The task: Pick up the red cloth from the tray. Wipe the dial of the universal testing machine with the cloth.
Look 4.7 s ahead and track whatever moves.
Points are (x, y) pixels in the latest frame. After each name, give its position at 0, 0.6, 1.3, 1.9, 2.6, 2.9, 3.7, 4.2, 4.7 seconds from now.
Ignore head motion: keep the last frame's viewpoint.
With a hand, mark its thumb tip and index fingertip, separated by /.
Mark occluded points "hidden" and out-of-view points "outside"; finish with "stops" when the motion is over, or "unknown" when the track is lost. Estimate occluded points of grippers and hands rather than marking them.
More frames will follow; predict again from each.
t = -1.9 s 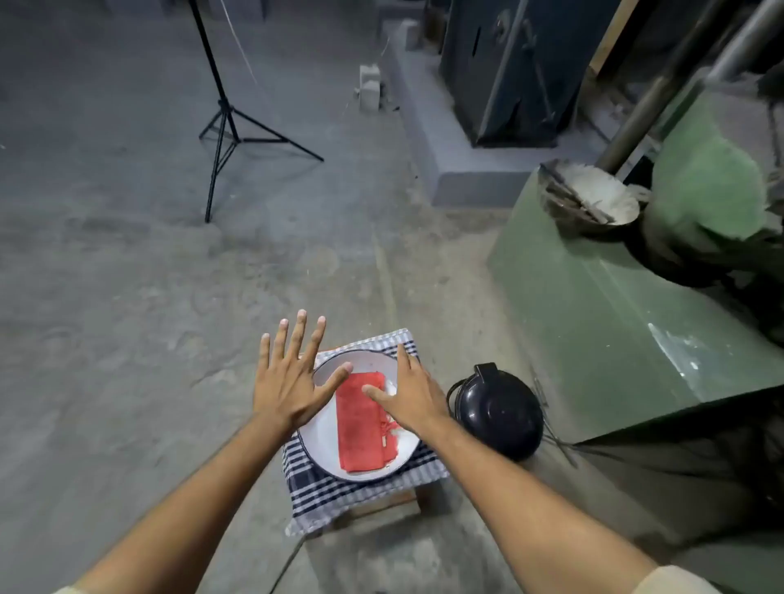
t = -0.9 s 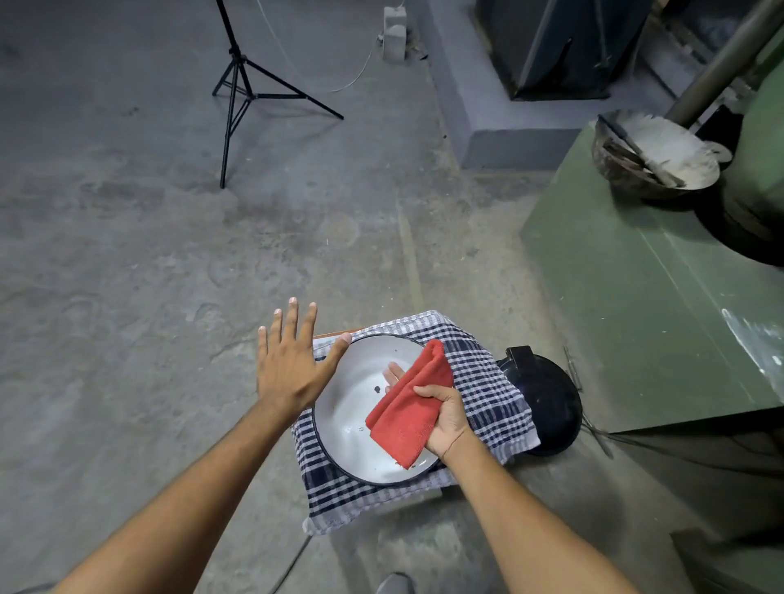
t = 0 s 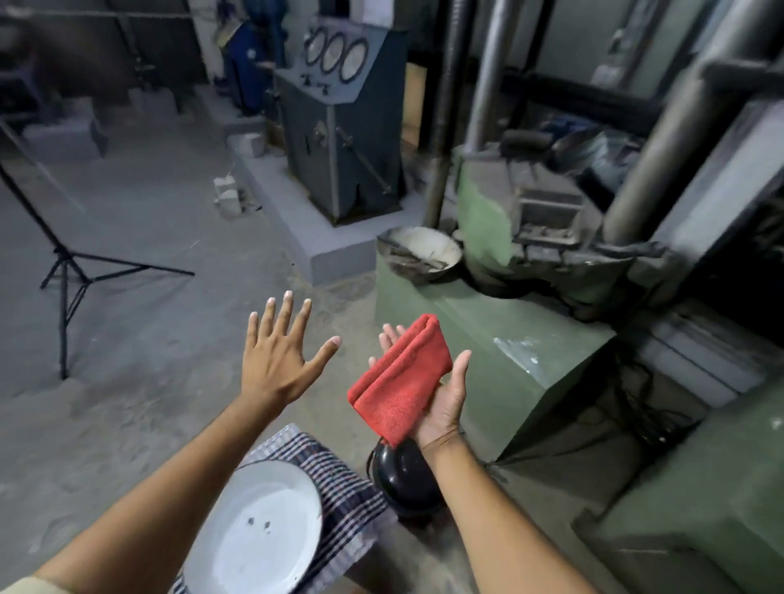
red cloth: (402, 380) outside outside hidden hidden outside hidden hidden hidden
left hand: (347, 333)/(316, 293) outside outside outside outside outside outside outside outside
right hand: (468, 342)/(407, 330) outside unknown

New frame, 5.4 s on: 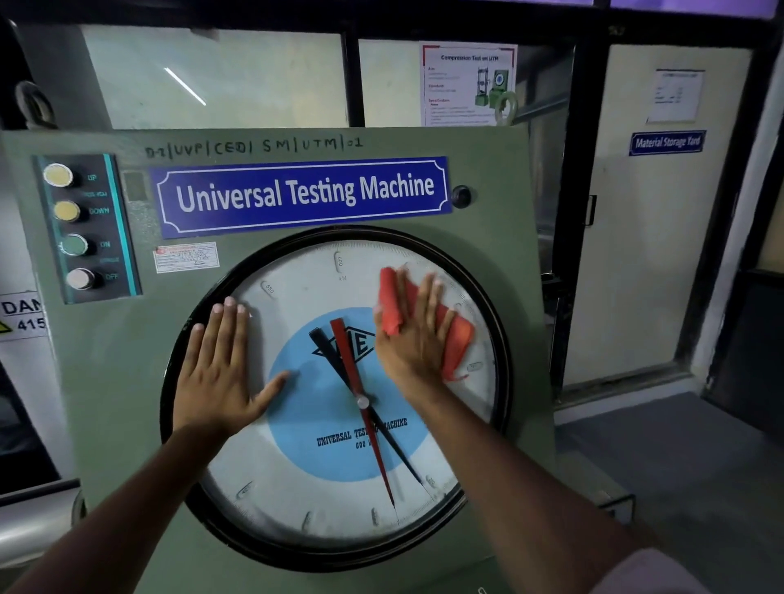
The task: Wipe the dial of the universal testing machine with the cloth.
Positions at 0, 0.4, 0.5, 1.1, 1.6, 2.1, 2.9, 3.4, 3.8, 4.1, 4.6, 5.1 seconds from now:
red cloth: (423, 322) (422, 318) (371, 301) (470, 377) (398, 307) (456, 322) (392, 304) (435, 313) (380, 329) (417, 252) (285, 262) (362, 241)
left hand: (283, 368)/(234, 307) (284, 369)/(233, 307) (283, 367)/(232, 306) (286, 370)/(236, 307) (284, 369)/(233, 306) (283, 370)/(234, 307) (283, 368)/(234, 307) (282, 367)/(233, 307) (282, 367)/(233, 307) (283, 366)/(234, 307) (280, 365)/(217, 309) (281, 369)/(216, 311)
right hand: (372, 321)/(394, 278) (364, 298)/(402, 261) (307, 294)/(348, 247) (435, 356)/(475, 334) (343, 292)/(378, 254) (417, 307)/(452, 275) (345, 286)/(380, 250) (391, 297)/(423, 260) (344, 336)/(351, 289) (375, 238)/(408, 199) (225, 275)/(231, 221) (313, 246)/(325, 198)

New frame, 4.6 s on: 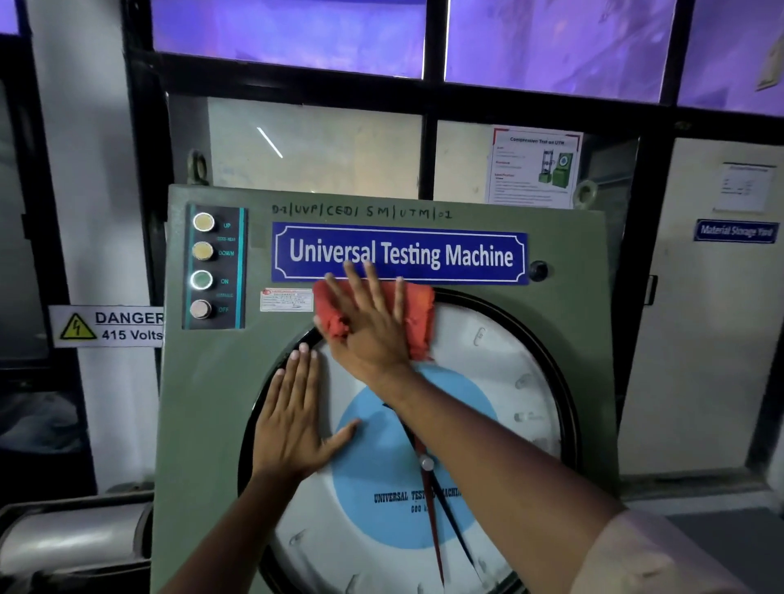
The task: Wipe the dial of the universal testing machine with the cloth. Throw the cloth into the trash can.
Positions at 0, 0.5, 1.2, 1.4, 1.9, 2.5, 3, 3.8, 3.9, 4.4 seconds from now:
red cloth: (375, 315) (439, 303) (545, 389) (552, 413) (437, 386) (432, 386) (435, 353) outside outside hidden
left hand: (355, 412)/(307, 350) (355, 416)/(306, 352) (357, 419)/(306, 353) (358, 419)/(307, 352) (356, 417)/(307, 352) (356, 417)/(308, 354) (342, 389)/(301, 314) unknown
right hand: (322, 321)/(333, 274) (401, 304)/(417, 261) (532, 375)/(571, 358) (538, 393)/(581, 379) (404, 386)/(424, 344) (397, 391)/(413, 344) (436, 338)/(451, 284) outside unknown

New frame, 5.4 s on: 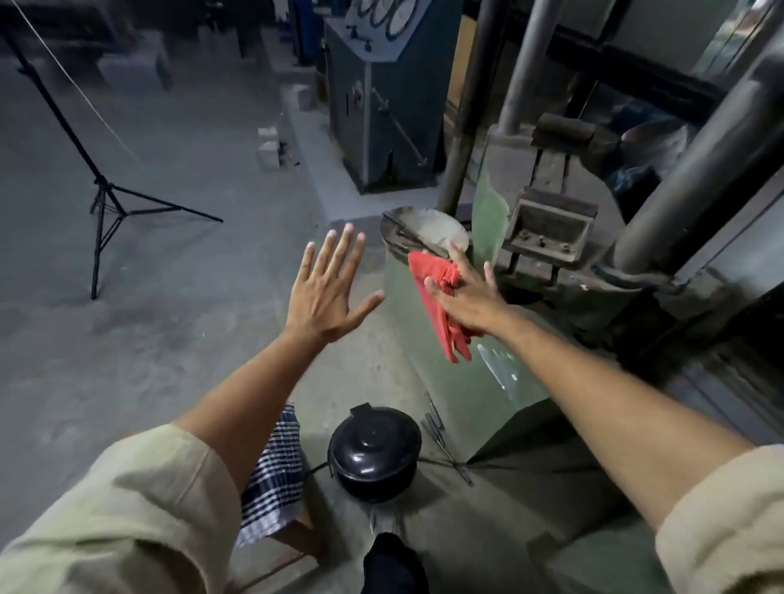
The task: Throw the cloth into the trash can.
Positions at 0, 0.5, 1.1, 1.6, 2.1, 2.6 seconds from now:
red cloth: (441, 300) (400, 501) (372, 457) (372, 457) (372, 457) hidden
left hand: (380, 297)/(355, 244) (357, 405)/(339, 370) (346, 419)/(327, 389) (345, 414)/(325, 383) (351, 345)/(327, 305) (515, 164)/(465, 61)
right hand: (424, 290)/(435, 277) (398, 472)/(386, 452) (377, 438)/(384, 418) (374, 427)/(377, 406) (390, 349)/(403, 310) (565, 178)/(624, 91)

